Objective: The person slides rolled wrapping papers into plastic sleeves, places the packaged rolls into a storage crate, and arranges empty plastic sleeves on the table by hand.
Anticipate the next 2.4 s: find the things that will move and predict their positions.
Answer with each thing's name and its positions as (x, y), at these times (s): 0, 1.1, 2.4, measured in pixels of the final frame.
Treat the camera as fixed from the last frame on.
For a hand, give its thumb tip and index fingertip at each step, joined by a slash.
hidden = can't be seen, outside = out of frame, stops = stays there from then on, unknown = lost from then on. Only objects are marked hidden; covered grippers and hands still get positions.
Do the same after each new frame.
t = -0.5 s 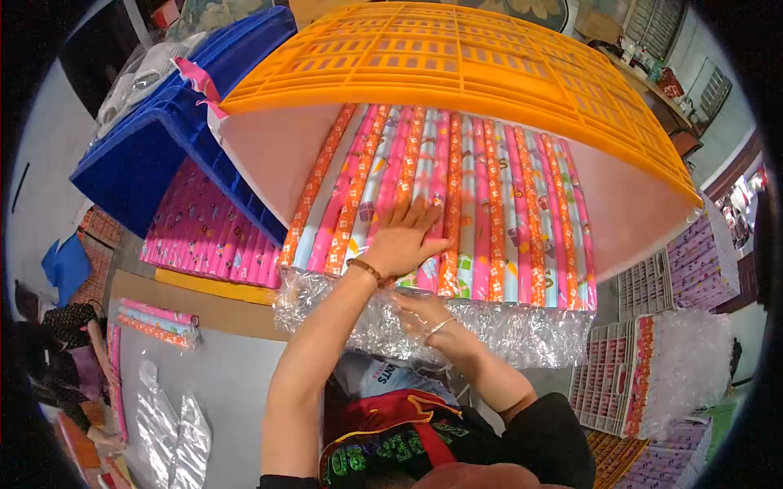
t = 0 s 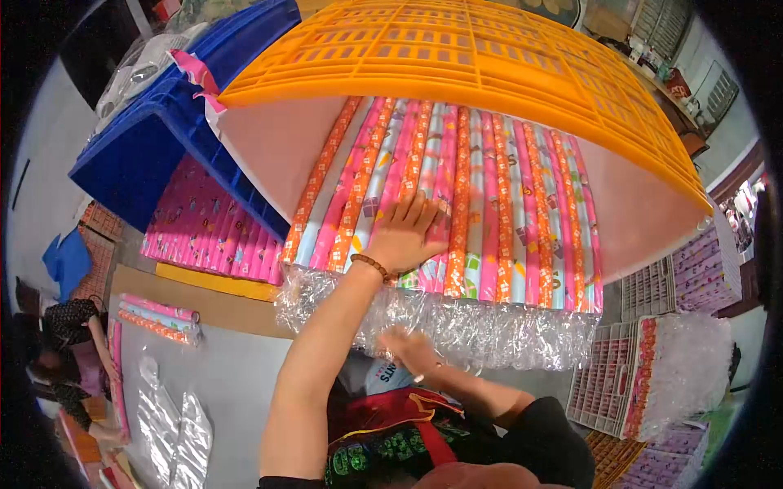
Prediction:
clear plastic sleeve: (193, 440) (193, 440) (181, 485)
sleeved pack of wrapping paper rolls: (425, 193) (404, 200) hidden
left hand: (445, 248)/(432, 202) (399, 305)/(405, 273) (203, 449)/(200, 448)
right hand: (385, 338)/(383, 328) (419, 176)/(414, 162) (211, 435)/(192, 426)

